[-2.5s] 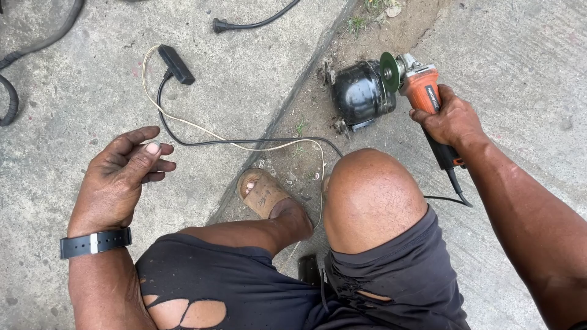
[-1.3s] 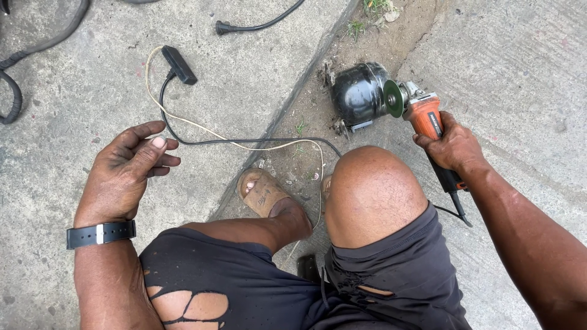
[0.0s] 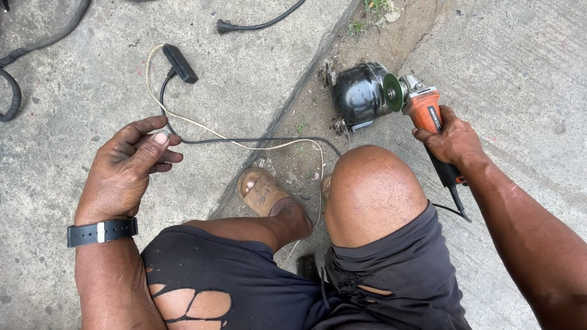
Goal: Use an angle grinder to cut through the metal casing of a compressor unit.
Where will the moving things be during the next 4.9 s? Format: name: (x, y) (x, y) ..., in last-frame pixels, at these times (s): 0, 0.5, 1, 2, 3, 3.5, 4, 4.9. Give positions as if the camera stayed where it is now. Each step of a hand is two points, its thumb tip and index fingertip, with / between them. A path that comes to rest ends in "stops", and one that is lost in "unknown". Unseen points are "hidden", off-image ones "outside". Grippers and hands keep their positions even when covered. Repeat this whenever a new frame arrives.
orange angle grinder with green disc: (427, 116) (425, 110) (423, 104) (424, 107) (424, 111) (426, 121) stops
right hand: (416, 131)/(437, 110) (415, 126)/(434, 106) (413, 120)/(434, 100) (413, 124)/(434, 104) (413, 126)/(434, 106) (416, 137)/(437, 117) (417, 142)/(437, 121) (417, 141)/(436, 122)

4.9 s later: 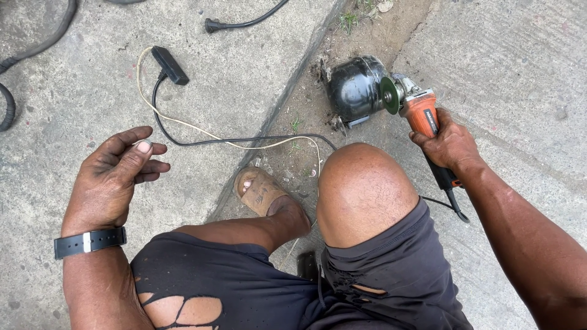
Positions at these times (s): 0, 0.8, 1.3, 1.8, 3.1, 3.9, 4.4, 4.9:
right hand: (413, 134)/(432, 114) (409, 129)/(429, 107) (411, 135)/(429, 118) (411, 138)/(429, 120) (411, 141)/(429, 125) (409, 139)/(428, 121) (410, 142)/(429, 127) (410, 143)/(429, 126)

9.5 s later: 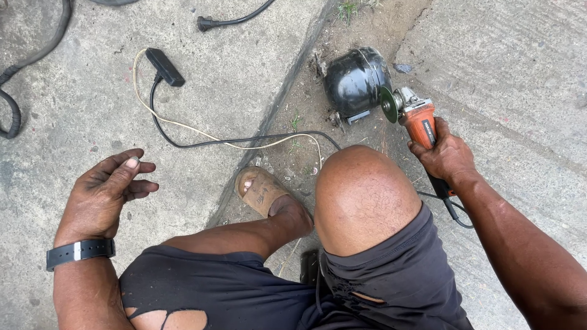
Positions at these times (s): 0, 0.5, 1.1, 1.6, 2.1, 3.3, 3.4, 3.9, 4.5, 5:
orange angle grinder with green disc: (421, 127) (421, 131) (447, 160) (467, 184) (467, 207) (456, 154) (455, 151) (459, 140) (456, 139) (453, 123)
black metal compressor unit: (356, 82) (356, 82) (356, 82) (358, 86) (365, 89) (374, 70) (378, 69) (375, 61) (377, 68) (377, 70)
left hand: (135, 163)/(141, 152) (138, 162)/(144, 153) (339, 149)/(313, 138) (351, 131)/(331, 127) (351, 130)/(353, 139) (352, 55)/(357, 29) (356, 53)/(358, 26) (356, 33)/outside (342, 66)/(333, 46) (343, 74)/(334, 57)
right hand: (411, 144)/(432, 123) (412, 147)/(430, 128) (448, 180)/(459, 153) (472, 203)/(478, 185) (455, 223)/(471, 204) (442, 161)/(462, 146) (441, 159)/(464, 145) (445, 149)/(467, 136) (443, 151)/(467, 133) (445, 139)/(465, 111)

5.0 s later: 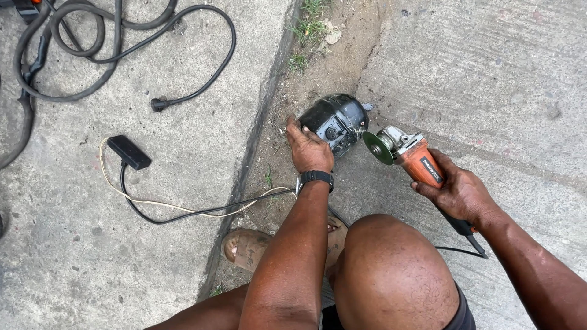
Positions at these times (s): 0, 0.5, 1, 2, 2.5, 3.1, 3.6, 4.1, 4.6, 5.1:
orange angle grinder with green disc: (422, 165) (422, 160) (422, 156) (421, 157) (418, 148) (420, 152) (412, 137) (408, 133) (420, 155) (410, 139)
right hand: (416, 185)/(432, 149) (418, 181)/(428, 143) (417, 177)/(427, 138) (416, 176)/(428, 139) (413, 169)/(425, 131) (415, 172)/(428, 135) (407, 160)/(423, 120) (403, 155)/(420, 117) (414, 176)/(432, 139) (404, 160)/(422, 121)

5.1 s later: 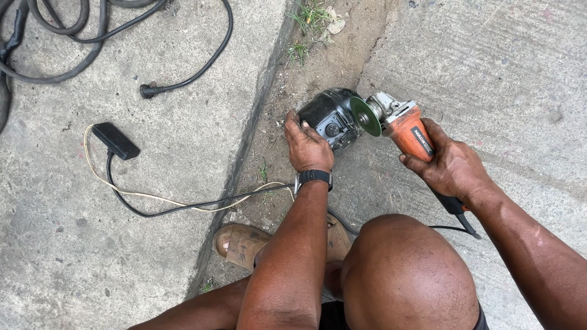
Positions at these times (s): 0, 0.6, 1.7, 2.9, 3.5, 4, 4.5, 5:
orange angle grinder with green disc: (412, 138) (407, 126) (421, 152) (411, 131) (415, 137) (419, 150) (416, 141) (410, 130)
right hand: (405, 159)/(425, 119) (400, 150)/(419, 110) (414, 173)/(430, 135) (404, 153)/(423, 113) (407, 159)/(427, 120) (413, 171)/(430, 133) (409, 163)/(429, 124) (403, 153)/(422, 113)

